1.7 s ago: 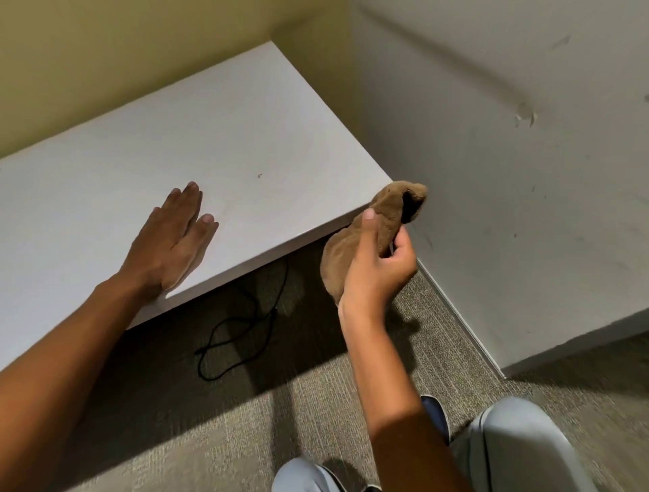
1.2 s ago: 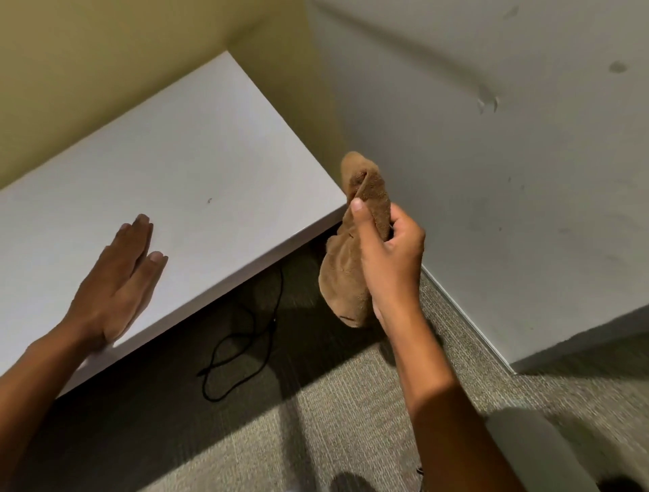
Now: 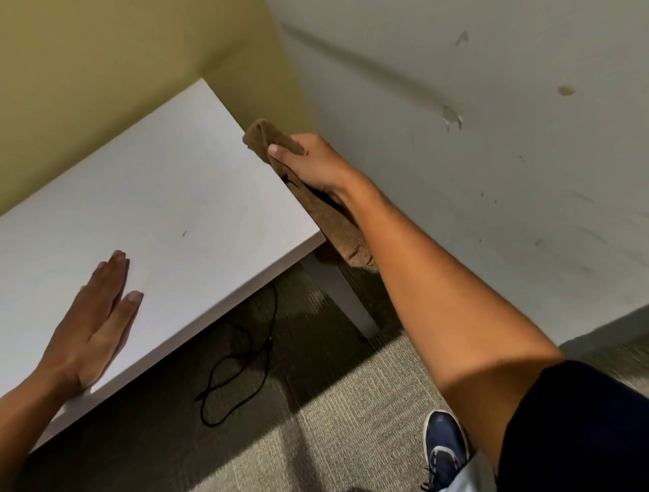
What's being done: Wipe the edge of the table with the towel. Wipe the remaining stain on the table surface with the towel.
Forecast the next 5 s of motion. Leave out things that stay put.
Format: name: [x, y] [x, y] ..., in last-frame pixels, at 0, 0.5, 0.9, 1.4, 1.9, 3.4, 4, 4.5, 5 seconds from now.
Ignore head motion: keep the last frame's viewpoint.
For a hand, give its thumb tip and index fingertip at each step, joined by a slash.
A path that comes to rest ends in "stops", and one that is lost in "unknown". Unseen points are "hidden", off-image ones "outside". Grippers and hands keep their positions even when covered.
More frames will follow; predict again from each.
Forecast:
brown towel: [308, 197] [345, 241] [332, 229] [228, 194] [187, 257] [240, 222] [233, 238] [232, 234] [223, 201]
left hand: [134, 294]/[128, 253] [133, 294]/[127, 255] [130, 295]/[121, 258] [113, 295]/[115, 260] [93, 293]/[104, 264] [108, 297]/[112, 269] [112, 293]/[111, 263] [101, 301]/[111, 267] [123, 289]/[112, 260]
right hand: [271, 149]/[278, 166] [308, 187]/[307, 204] [298, 130]/[293, 164] [191, 252]/[189, 229] [118, 339]/[108, 304] [187, 212]/[198, 191] [170, 249]/[175, 231] [173, 230]/[180, 204] [154, 234]/[176, 212]

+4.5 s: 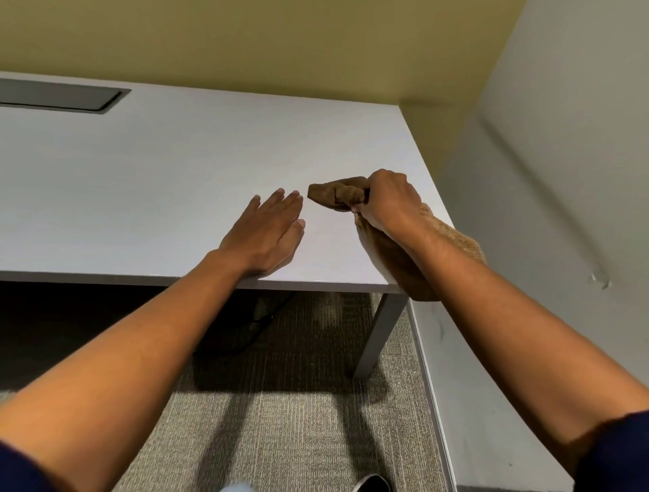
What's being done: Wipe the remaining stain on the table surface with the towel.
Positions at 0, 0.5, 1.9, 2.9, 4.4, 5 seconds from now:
brown towel: [390, 238] [409, 214] [409, 212] [383, 254] [387, 254] [400, 267]
right hand: [355, 206]/[370, 193] [348, 201]/[361, 195] [360, 194]/[368, 202] [302, 234]/[316, 224] [332, 220]/[336, 213] [348, 224]/[354, 223]

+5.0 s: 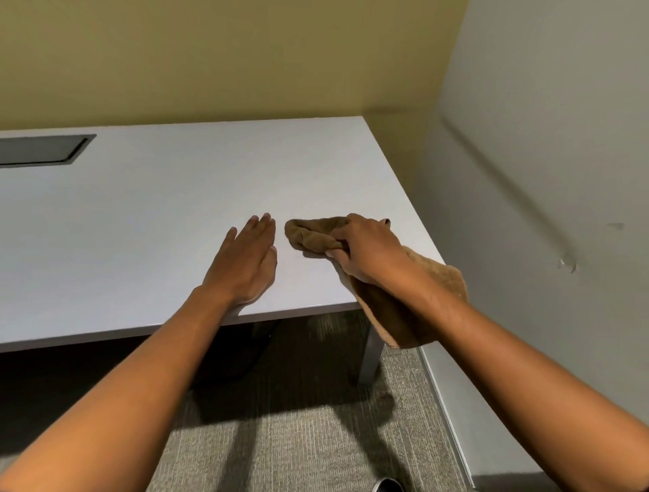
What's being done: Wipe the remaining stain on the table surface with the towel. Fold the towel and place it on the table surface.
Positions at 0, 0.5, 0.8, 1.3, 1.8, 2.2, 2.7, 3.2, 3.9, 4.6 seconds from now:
brown towel: [380, 279] [377, 258] [360, 288] [439, 301] [430, 282] [410, 234] [365, 266] [335, 355] [361, 350] [335, 363]
left hand: [270, 247]/[272, 220] [270, 248]/[273, 222] [271, 253]/[277, 224] [279, 249]/[275, 226] [279, 250]/[275, 222] [280, 249]/[275, 222] [268, 246]/[272, 241] [267, 257]/[270, 235] [317, 355]/[353, 321] [322, 276]/[338, 275]
right hand: [325, 245]/[331, 242] [320, 228]/[327, 225] [288, 275]/[290, 263] [410, 269]/[420, 257] [424, 228]/[424, 228] [347, 213]/[353, 215] [284, 264]/[292, 260] [317, 293]/[304, 309] [423, 265]/[393, 279] [383, 311]/[364, 316]

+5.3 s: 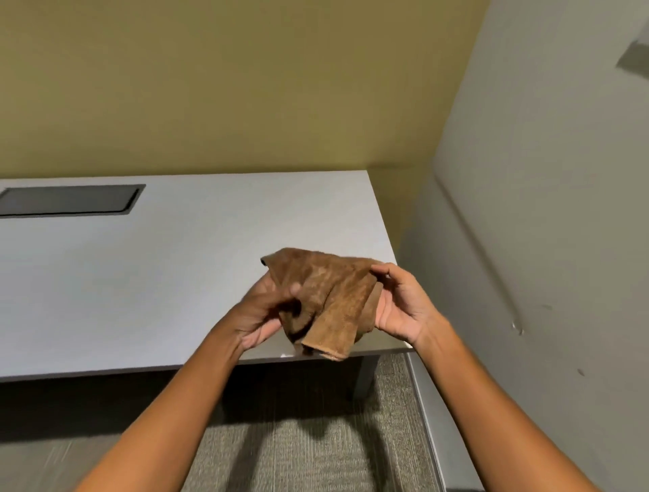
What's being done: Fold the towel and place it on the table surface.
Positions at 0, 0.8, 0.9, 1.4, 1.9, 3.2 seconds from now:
brown towel: [327, 298] [298, 94] [291, 59] outside [302, 38] [332, 175]
left hand: [311, 295]/[315, 271] [243, 101]/[251, 73] [231, 60]/[249, 39] outside outside [311, 162]/[305, 167]
right hand: [364, 270]/[350, 269] [371, 85]/[355, 59] [375, 53]/[362, 17] outside outside [354, 163]/[359, 165]

